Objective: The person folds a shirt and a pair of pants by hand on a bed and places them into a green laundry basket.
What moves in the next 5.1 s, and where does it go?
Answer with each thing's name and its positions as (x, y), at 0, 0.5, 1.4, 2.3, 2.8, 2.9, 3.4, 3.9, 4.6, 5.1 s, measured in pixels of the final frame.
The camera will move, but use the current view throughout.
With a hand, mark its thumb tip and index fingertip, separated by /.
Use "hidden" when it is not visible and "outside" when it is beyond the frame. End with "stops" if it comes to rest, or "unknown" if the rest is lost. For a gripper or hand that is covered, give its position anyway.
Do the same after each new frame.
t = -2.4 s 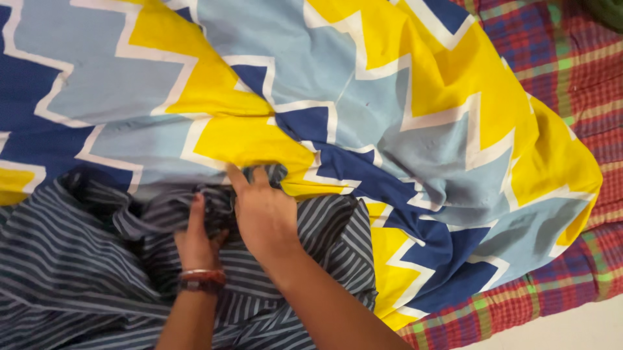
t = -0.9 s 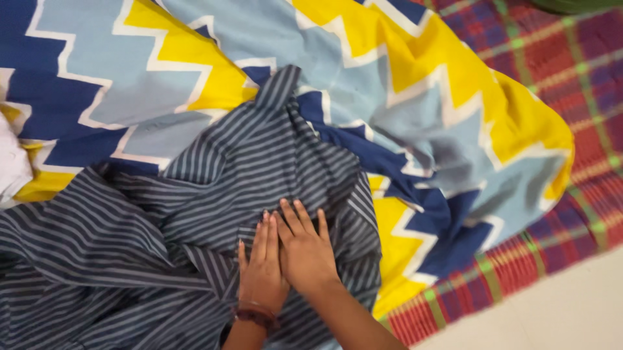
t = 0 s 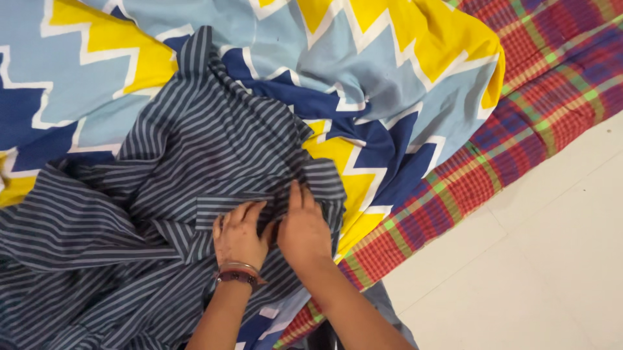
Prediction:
dark blue striped shirt: (170, 224) (178, 217) (149, 209) (179, 213) (208, 200) (209, 198) (223, 204) (221, 205) (192, 221) (189, 221)
left hand: (271, 223)/(263, 201) (284, 218)/(285, 208) (162, 173)/(143, 167) (304, 224)/(294, 197) (344, 243)/(329, 204) (330, 218)/(321, 202) (369, 249)/(353, 202) (355, 252)/(344, 214) (275, 292)/(267, 264) (240, 299)/(231, 302)
right hand: (287, 221)/(299, 182) (299, 222)/(293, 193) (227, 174)/(204, 154) (310, 226)/(297, 205) (350, 218)/(355, 185) (339, 214)/(338, 187) (381, 199)/(370, 195) (373, 199)/(371, 192) (276, 266)/(271, 244) (264, 280)/(259, 280)

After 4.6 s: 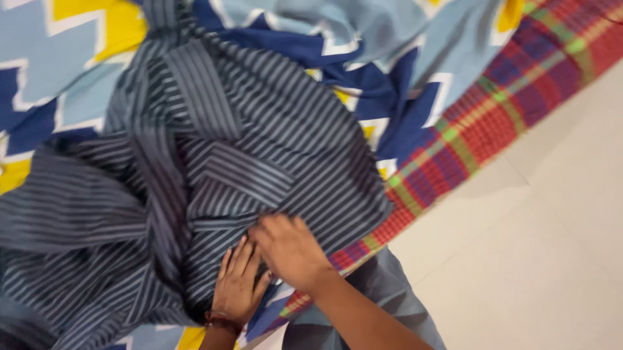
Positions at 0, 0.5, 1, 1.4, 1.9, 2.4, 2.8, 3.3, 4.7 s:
dark blue striped shirt: (170, 199) (180, 200) (189, 205) (167, 201) (180, 171) (182, 167) (147, 189) (142, 197) (155, 197)
left hand: (268, 273)/(259, 244) (237, 280)/(229, 283) (241, 276)/(236, 281) (187, 285)/(178, 279) (164, 269)/(164, 270) (157, 263)/(148, 260) (69, 289)/(77, 288) (92, 275)/(66, 261) (260, 256)/(233, 220)
right hand: (260, 246)/(256, 222) (257, 261)/(252, 260) (261, 263)/(262, 261) (203, 292)/(212, 269) (183, 254)/(195, 246) (197, 241)/(199, 237) (131, 239)/(134, 232) (115, 237)/(121, 232) (254, 213)/(236, 186)

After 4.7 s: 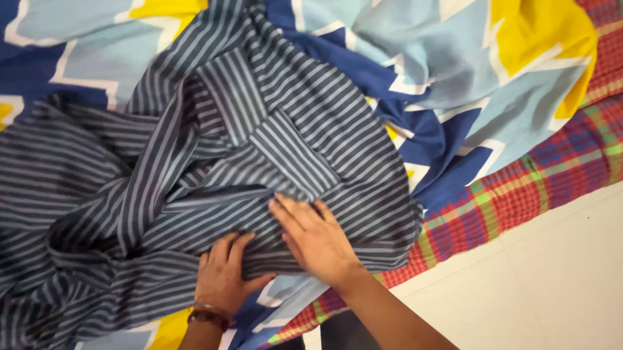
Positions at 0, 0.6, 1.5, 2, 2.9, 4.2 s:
dark blue striped shirt: (175, 194) (190, 175) (190, 151) (195, 141) (207, 174) (176, 191)
left hand: (273, 276)/(251, 232) (270, 217)/(264, 210) (299, 203)/(305, 174) (307, 194)/(303, 172) (248, 219)/(245, 199) (139, 224)/(131, 208)
right hand: (286, 236)/(273, 203) (337, 222)/(314, 196) (347, 236)/(310, 182) (346, 193)/(337, 172) (295, 206)/(286, 182) (151, 229)/(150, 206)

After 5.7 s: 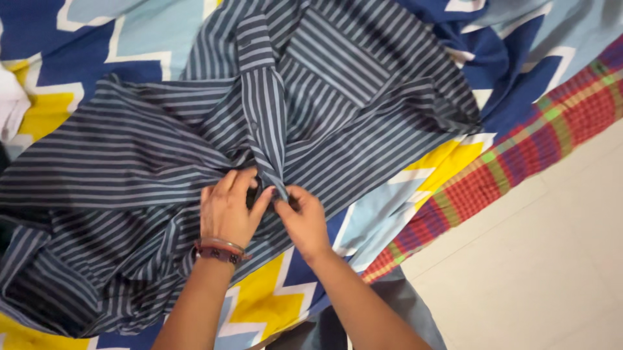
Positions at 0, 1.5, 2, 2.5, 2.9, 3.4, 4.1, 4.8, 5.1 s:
dark blue striped shirt: (234, 170) (238, 161) (227, 152) (228, 154) (221, 145) (228, 159) (240, 155) (246, 152) (238, 151)
left hand: (269, 190)/(256, 173) (306, 160)/(294, 109) (290, 164)/(287, 125) (286, 155)/(269, 127) (254, 176)/(245, 151) (260, 183)/(251, 159) (247, 206)/(241, 171) (220, 196)/(218, 193) (230, 216)/(217, 202)
right hand: (275, 198)/(270, 195) (381, 153)/(355, 151) (361, 155)/(351, 148) (355, 154)/(343, 150) (328, 171)/(334, 165) (311, 208)/(353, 199) (269, 209)/(305, 202) (270, 208)/(282, 208) (245, 232)/(273, 209)

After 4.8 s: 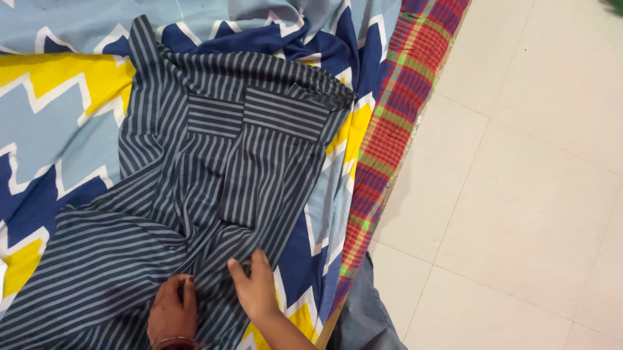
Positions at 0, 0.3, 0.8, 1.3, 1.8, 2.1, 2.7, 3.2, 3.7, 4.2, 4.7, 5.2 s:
dark blue striped shirt: (190, 228) (183, 232) (179, 238) (189, 234) (190, 244) (192, 246) (200, 238) (181, 230) (172, 232) (164, 245) (173, 241) (183, 271)
left hand: (189, 279)/(187, 278) (209, 291)/(192, 287) (197, 308)/(190, 304) (208, 334)/(181, 317) outside/(189, 345) (203, 347)/(181, 338) (193, 342)/(185, 339) outside/(166, 347) outside/(148, 348) (184, 331)/(146, 319) (182, 336)/(152, 325) (157, 312)/(157, 301)
right hand: (231, 258)/(245, 254) (223, 292)/(237, 260) (224, 307)/(231, 273) (221, 348)/(221, 323) (230, 338)/(228, 320) (213, 346)/(213, 325) (228, 342)/(222, 332) (182, 333)/(177, 326) (197, 319)/(204, 329) (196, 328)/(175, 306) (211, 330)/(184, 301) (178, 307)/(150, 289)

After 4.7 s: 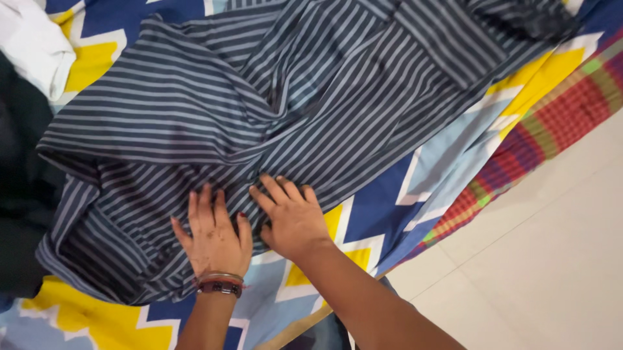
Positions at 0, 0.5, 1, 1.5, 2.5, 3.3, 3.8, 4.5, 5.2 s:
dark blue striped shirt: (268, 122) (273, 157) (279, 154) (288, 139) (281, 133) (307, 122) (285, 153) (288, 152) (273, 151)
left hand: (240, 215)/(218, 191) (230, 182)/(233, 172) (231, 217)/(222, 196) (223, 217)/(204, 197) (108, 244)/(110, 233) (209, 202)/(198, 186) (231, 185)/(222, 168) (260, 197)/(262, 184) (281, 170)/(268, 160)
right hand: (269, 226)/(255, 186) (263, 192)/(246, 159) (263, 202)/(263, 199) (235, 203)/(241, 201) (237, 217)/(216, 194) (222, 199)/(217, 184) (261, 193)/(239, 167) (326, 162)/(302, 137) (358, 169)/(334, 123)

